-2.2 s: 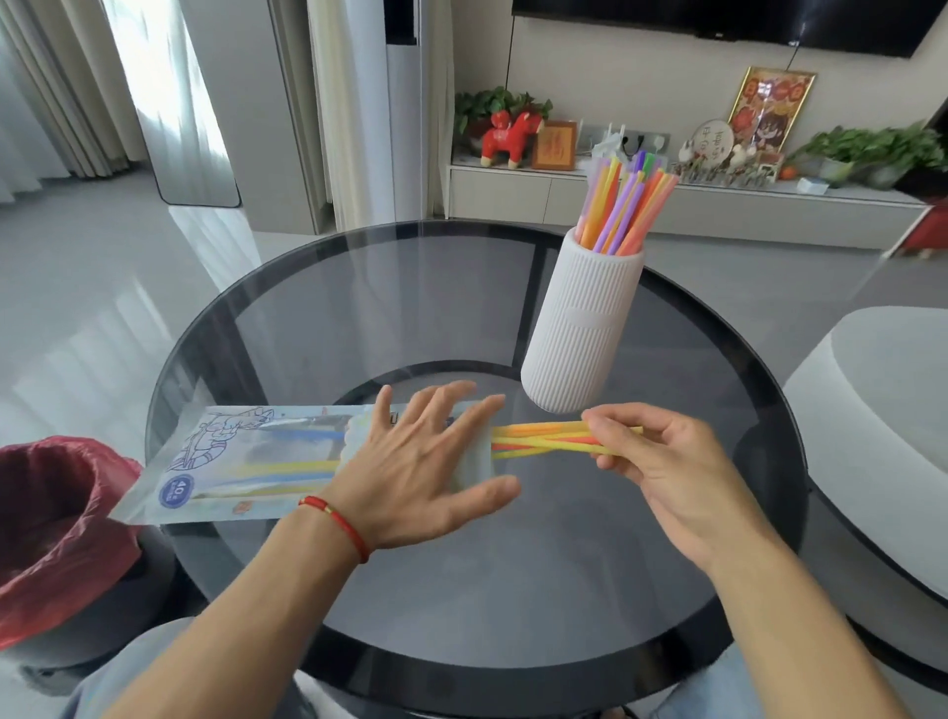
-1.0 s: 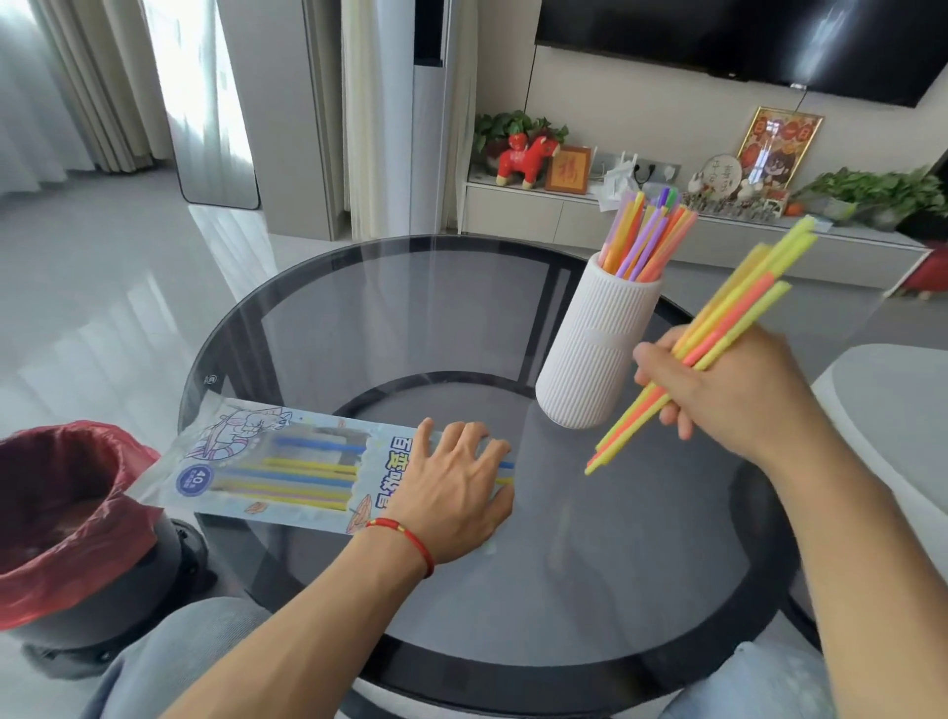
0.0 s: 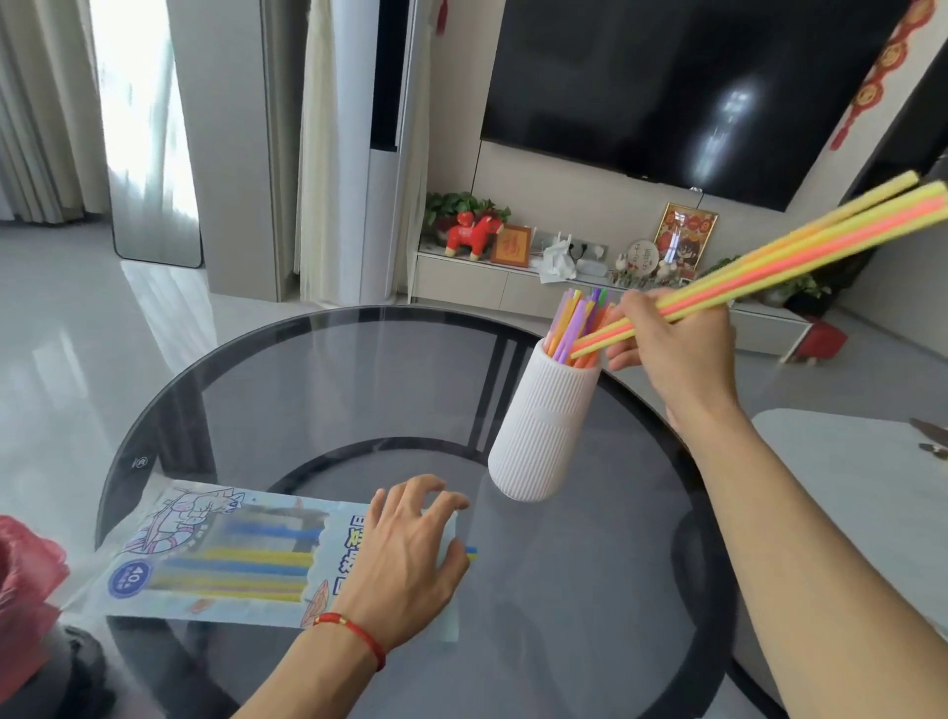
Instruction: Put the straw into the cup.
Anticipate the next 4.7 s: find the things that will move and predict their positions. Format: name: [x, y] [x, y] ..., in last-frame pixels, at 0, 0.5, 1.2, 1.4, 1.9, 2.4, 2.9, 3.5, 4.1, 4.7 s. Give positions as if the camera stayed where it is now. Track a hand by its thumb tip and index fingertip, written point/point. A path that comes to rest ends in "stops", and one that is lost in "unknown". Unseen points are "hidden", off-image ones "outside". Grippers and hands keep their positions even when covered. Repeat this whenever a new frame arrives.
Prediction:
bunch of yellow and orange straws: [755, 270] [632, 247] [574, 331] stops
bunch of yellow, blue and purple straws: hidden hidden hidden hidden hidden hidden [292, 511] [491, 514] [586, 495] [626, 451]
light blue plastic straw wrapper: [274, 560] [270, 559] [274, 560] [272, 556] [272, 553] [294, 542] [289, 481] [266, 543] [265, 556] [271, 558]
left hand: [461, 541]/[465, 509] [448, 541]/[460, 507] [454, 539]/[462, 510] [455, 539]/[463, 510] [460, 646]/[419, 484] [413, 568]/[462, 496] [381, 576]/[468, 491] [490, 573]/[459, 486] [460, 557]/[455, 539] [472, 556]/[460, 554]
right hand: [628, 300]/[614, 316] [585, 264]/[596, 312] [576, 294]/[577, 268] [577, 291]/[584, 256] [589, 424]/[586, 439] [489, 528]/[464, 557] [479, 542]/[464, 544] [585, 496]/[576, 492] [547, 466]/[526, 510] [560, 468]/[558, 504]

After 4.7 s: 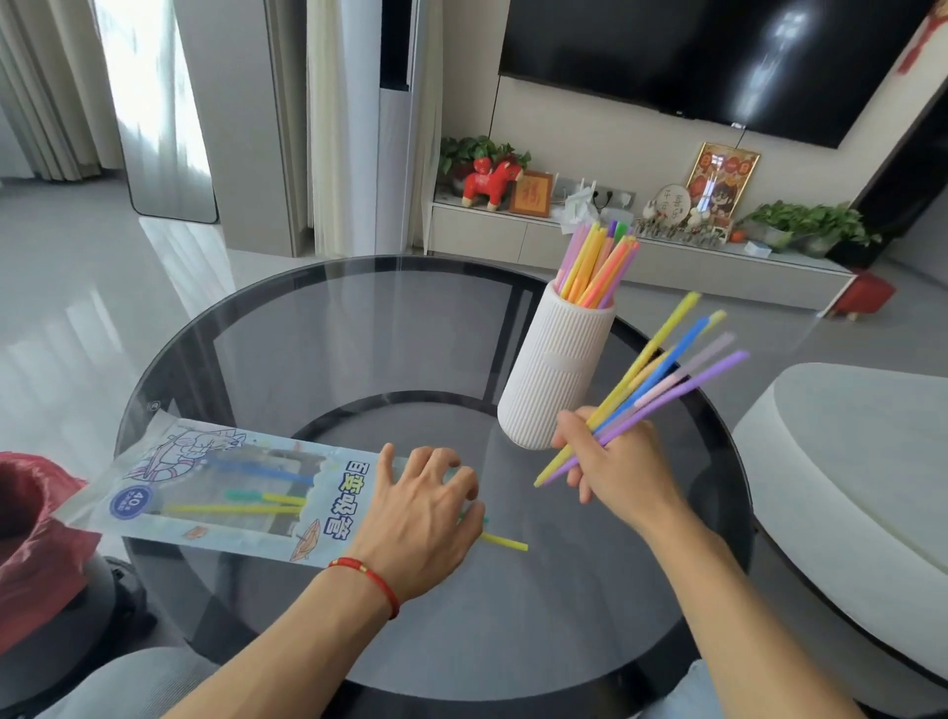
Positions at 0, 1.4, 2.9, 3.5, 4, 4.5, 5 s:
bunch of yellow, blue and purple straws: [640, 397] [619, 257] hidden hidden hidden hidden hidden
bunch of yellow, teal and blue straws: [293, 504] [293, 504] [291, 487] [364, 387] [520, 401] [618, 435] [649, 471]
light blue plastic straw wrapper: [279, 497] [272, 487] [307, 473] [396, 301] [364, 363] [357, 445] [357, 445]
left hand: [478, 500]/[466, 498] [473, 473]/[475, 479] [413, 524]/[459, 419] [483, 417]/[516, 402] [382, 426]/[494, 353] [436, 498]/[448, 365] [562, 481]/[532, 471]
right hand: [569, 415]/[566, 451] [617, 213]/[619, 221] [511, 463]/[498, 505] [478, 461]/[458, 466] [605, 433]/[601, 428] [676, 453]/[676, 445] [630, 428]/[592, 436]

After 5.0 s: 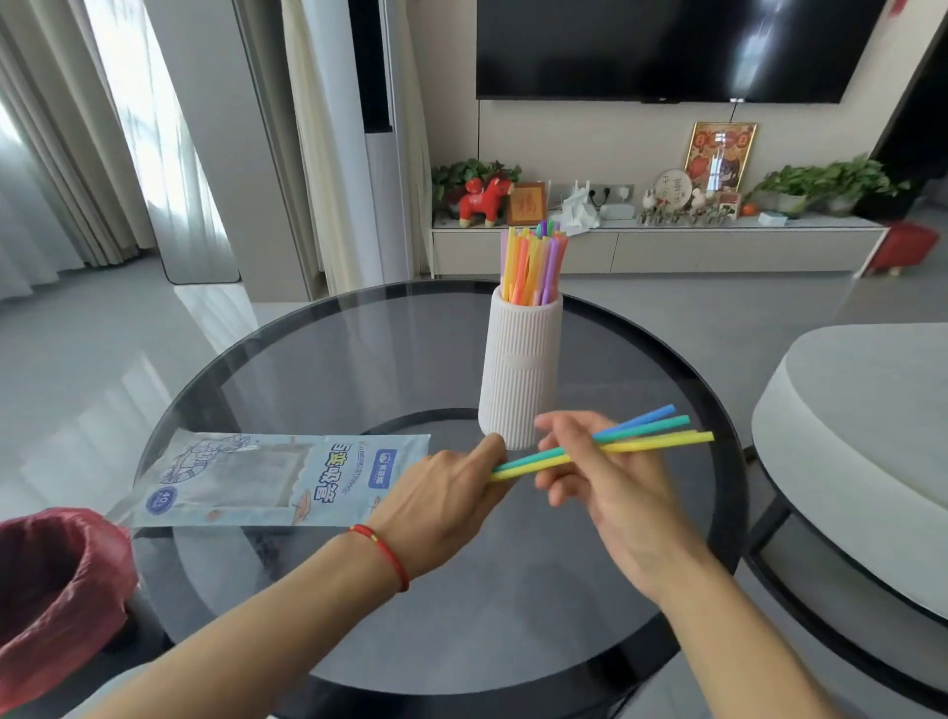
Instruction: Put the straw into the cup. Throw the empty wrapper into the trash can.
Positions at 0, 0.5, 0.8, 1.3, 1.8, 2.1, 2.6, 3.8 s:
bunch of yellow, teal and blue straws: [578, 452] [548, 395] [658, 350] [735, 251] [581, 204] [571, 219] [558, 251] [569, 264]
light blue plastic straw wrapper: [281, 480] [281, 480] [281, 480] [281, 480] [281, 480] [281, 480] [281, 480] [253, 490]
left hand: [518, 474]/[492, 469] [445, 462]/[442, 392] [520, 366]/[493, 301] [555, 241]/[548, 270] [557, 248]/[551, 265] [568, 247]/[557, 265] [547, 305]/[552, 268] [243, 531]/[209, 569]
right hand: [559, 414]/[539, 427] [521, 403]/[535, 423] [596, 348]/[589, 367] [668, 236]/[657, 256] [541, 239]/[558, 261] [541, 178]/[590, 95] [541, 214]/[532, 143] [337, 474]/[383, 460]

